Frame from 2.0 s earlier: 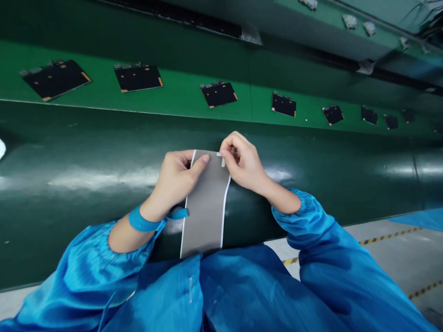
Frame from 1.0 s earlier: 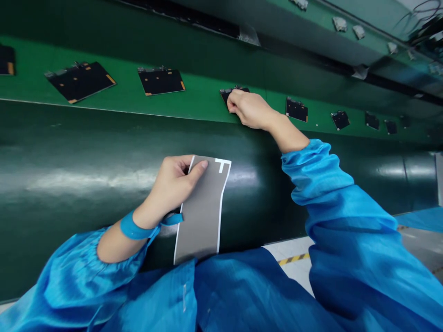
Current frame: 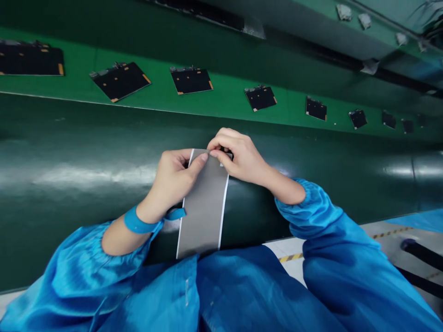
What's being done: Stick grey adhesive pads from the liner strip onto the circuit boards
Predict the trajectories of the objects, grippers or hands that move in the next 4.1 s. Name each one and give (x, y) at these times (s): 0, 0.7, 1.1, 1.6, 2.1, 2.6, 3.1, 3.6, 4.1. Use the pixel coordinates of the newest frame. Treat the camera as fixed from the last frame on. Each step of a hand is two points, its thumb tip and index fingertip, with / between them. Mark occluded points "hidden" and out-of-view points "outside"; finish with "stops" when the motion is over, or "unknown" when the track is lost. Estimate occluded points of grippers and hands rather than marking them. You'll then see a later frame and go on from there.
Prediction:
right hand: (214, 148)/(210, 154) (213, 152)/(211, 160) (214, 109)/(215, 118) (216, 99)/(221, 103) (224, 102)/(229, 104) (202, 150)/(205, 153) (206, 152)/(208, 158) (217, 111)/(223, 113) (225, 108)/(231, 113)

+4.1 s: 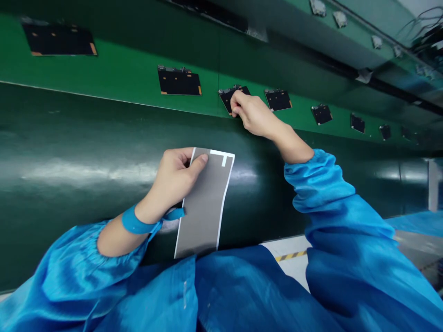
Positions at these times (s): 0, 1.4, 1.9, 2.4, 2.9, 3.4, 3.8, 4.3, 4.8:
right hand: (227, 109)/(232, 114) (226, 124)/(230, 128) (209, 152)/(209, 161) (223, 104)/(235, 110) (234, 107)/(239, 110) (244, 108)/(249, 112) (252, 109)/(256, 103) (206, 150)/(203, 157) (209, 153)/(207, 162)

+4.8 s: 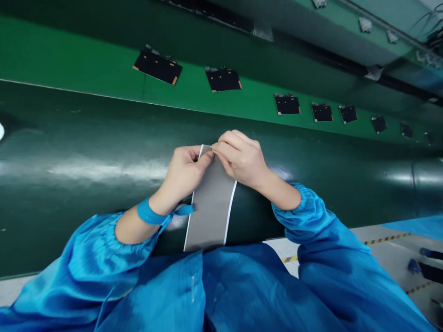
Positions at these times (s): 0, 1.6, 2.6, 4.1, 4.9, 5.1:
left hand: (218, 152)/(210, 168) (219, 151)/(216, 161) (220, 153)/(218, 163) (215, 152)/(208, 164) (219, 156)/(217, 166) (219, 156)/(216, 166)
right hand: (216, 149)/(214, 158) (236, 93)/(249, 96) (262, 102)/(271, 102) (215, 158)/(197, 151) (217, 151)/(210, 156) (215, 151)/(211, 156)

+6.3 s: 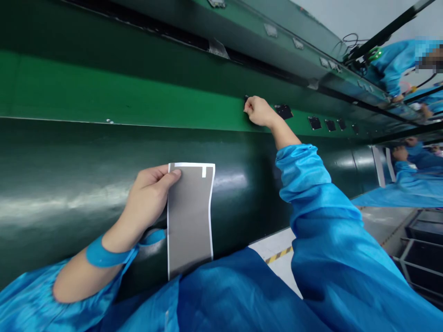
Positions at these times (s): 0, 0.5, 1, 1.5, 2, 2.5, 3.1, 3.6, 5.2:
grey adhesive pad liner strip: (190, 219) (189, 219) (198, 223) (194, 221) (197, 222) (198, 220) (198, 218) (200, 220) (204, 217)
black circuit board: (248, 103) (248, 103) (271, 114) (288, 115) (292, 113) (293, 108) (308, 115) (308, 115) (306, 112)
left hand: (186, 173)/(186, 179) (186, 173)/(186, 181) (199, 178)/(195, 188) (190, 170)/(187, 171) (197, 172)/(193, 174) (196, 172)/(190, 177) (197, 174)/(190, 176) (194, 172)/(194, 175) (202, 172)/(197, 180)
right hand: (246, 113)/(247, 112) (251, 112)/(252, 113) (263, 114)/(275, 117) (271, 123)/(263, 120) (275, 120)/(269, 113) (277, 118)/(271, 118) (270, 118)/(276, 119) (210, 162)/(204, 170) (307, 107)/(302, 120)

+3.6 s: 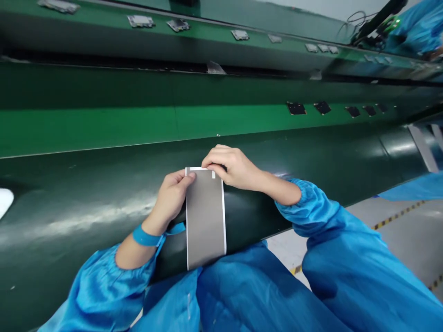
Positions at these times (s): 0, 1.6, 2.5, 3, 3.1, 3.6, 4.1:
grey adhesive pad liner strip: (206, 217) (210, 215) (209, 234) (214, 232) (213, 232) (216, 230) (217, 230)
black circuit board: (296, 109) (295, 104) (225, 175) stops
left hand: (197, 175)/(199, 178) (203, 174)/(202, 182) (208, 199)/(206, 211) (214, 199)/(213, 205) (214, 199)/(214, 204) (216, 195)/(215, 206) (218, 196)/(218, 208)
right hand: (208, 164)/(204, 172) (298, 99)/(298, 113) (203, 197)/(200, 199) (213, 202)/(203, 197) (215, 203)/(204, 199) (216, 197)/(207, 196) (215, 193)/(210, 197)

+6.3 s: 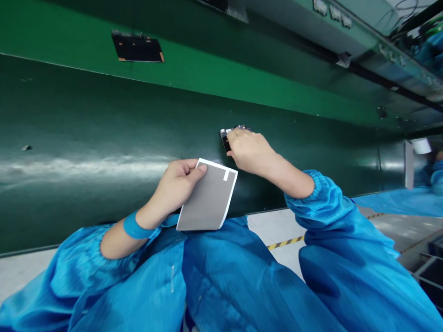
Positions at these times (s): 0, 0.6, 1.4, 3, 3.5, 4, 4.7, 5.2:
grey adhesive pad liner strip: (208, 196) (205, 195) (206, 192) (196, 200) (185, 193) (183, 189) stops
black circuit board: (234, 139) (252, 133) hidden hidden hidden hidden hidden hidden
left hand: (214, 167)/(209, 178) (208, 162)/(204, 170) (204, 160)/(201, 163) (190, 142)/(197, 158) (205, 149)/(194, 145) (198, 143)/(188, 150) (199, 144)/(189, 152) (198, 146)/(184, 156)
right hand: (230, 150)/(228, 143) (241, 145)/(230, 123) (224, 168)/(222, 155) (214, 159)/(215, 159) (205, 140)/(207, 141) (211, 141)/(205, 145) (209, 143)/(209, 150) (256, 88)/(261, 91)

